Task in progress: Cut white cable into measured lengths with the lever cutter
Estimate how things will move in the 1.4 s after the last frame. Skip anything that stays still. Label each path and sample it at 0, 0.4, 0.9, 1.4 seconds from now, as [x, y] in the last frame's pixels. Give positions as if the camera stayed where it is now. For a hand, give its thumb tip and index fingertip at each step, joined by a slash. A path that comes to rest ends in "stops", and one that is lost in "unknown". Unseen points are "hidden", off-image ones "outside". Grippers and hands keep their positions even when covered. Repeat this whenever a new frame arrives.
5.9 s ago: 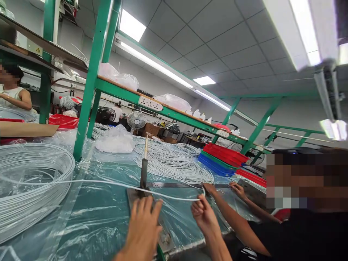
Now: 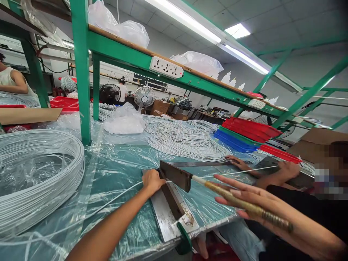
white cable strand: [142, 182] [142, 183] [151, 183] [146, 192]
cutter lever with blade: [209, 186] [205, 197] [209, 188] hidden
left hand: [164, 181]/[160, 182] [164, 182]/[160, 184] [162, 179]/[153, 185] [156, 188]/[149, 195]
right hand: [231, 190]/[219, 177] [219, 222]/[204, 208] [242, 191]/[214, 184] unknown

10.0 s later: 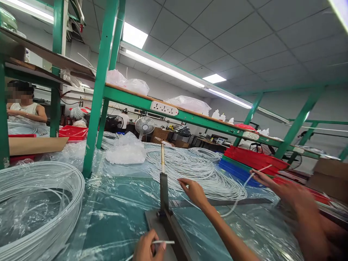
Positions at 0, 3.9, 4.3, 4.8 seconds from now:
white cable strand: [155, 242] [140, 248] [144, 248] [143, 242]
cutter lever with blade: [163, 173] [163, 173] [164, 172] [174, 175]
left hand: [165, 244]/[161, 251] [176, 258]/outside [162, 251]/[170, 243] [176, 235]/[168, 242]
right hand: [180, 181]/[177, 181] [161, 246]/outside [163, 151]/[160, 156] [189, 149]/[175, 156]

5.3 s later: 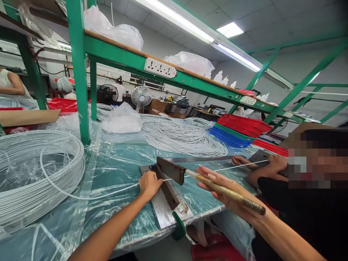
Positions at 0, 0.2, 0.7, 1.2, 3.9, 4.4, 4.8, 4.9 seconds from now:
white cable strand: [139, 184] [140, 184] [139, 183] [132, 196] [135, 203] [143, 192] [165, 182] [164, 181]
cutter lever with blade: [198, 178] [199, 185] [194, 196] [195, 160] [160, 136] stops
left hand: [161, 180]/[158, 183] [161, 180]/[158, 183] [159, 179]/[157, 183] [162, 184]/[153, 189] unknown
right hand: [206, 175]/[199, 167] [206, 189]/[198, 177] [197, 218]/[197, 219] [230, 144]/[205, 153] [128, 201]/[100, 207] [94, 201]/[84, 231] [143, 168]/[137, 174] [161, 141]/[155, 146]

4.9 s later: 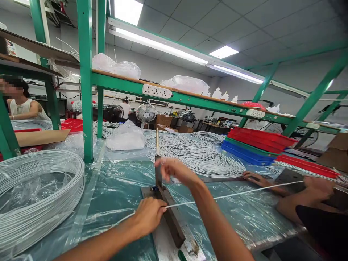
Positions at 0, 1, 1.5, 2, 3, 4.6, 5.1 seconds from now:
white cable strand: [163, 207] [142, 211] [141, 211] [147, 208] [133, 199] [125, 235] [138, 213]
cutter lever with blade: [158, 154] [195, 186] [201, 220] [201, 224] [158, 155] stops
left hand: [164, 206]/[165, 209] [163, 204]/[161, 208] [162, 205]/[161, 209] [164, 201]/[157, 211] [138, 173]/[143, 184] unknown
right hand: [157, 161]/[152, 166] [204, 183]/[198, 180] [212, 248]/[202, 238] [231, 252]/[206, 225] [151, 161]/[149, 157] [125, 258]/[106, 233] [109, 213]/[104, 232]

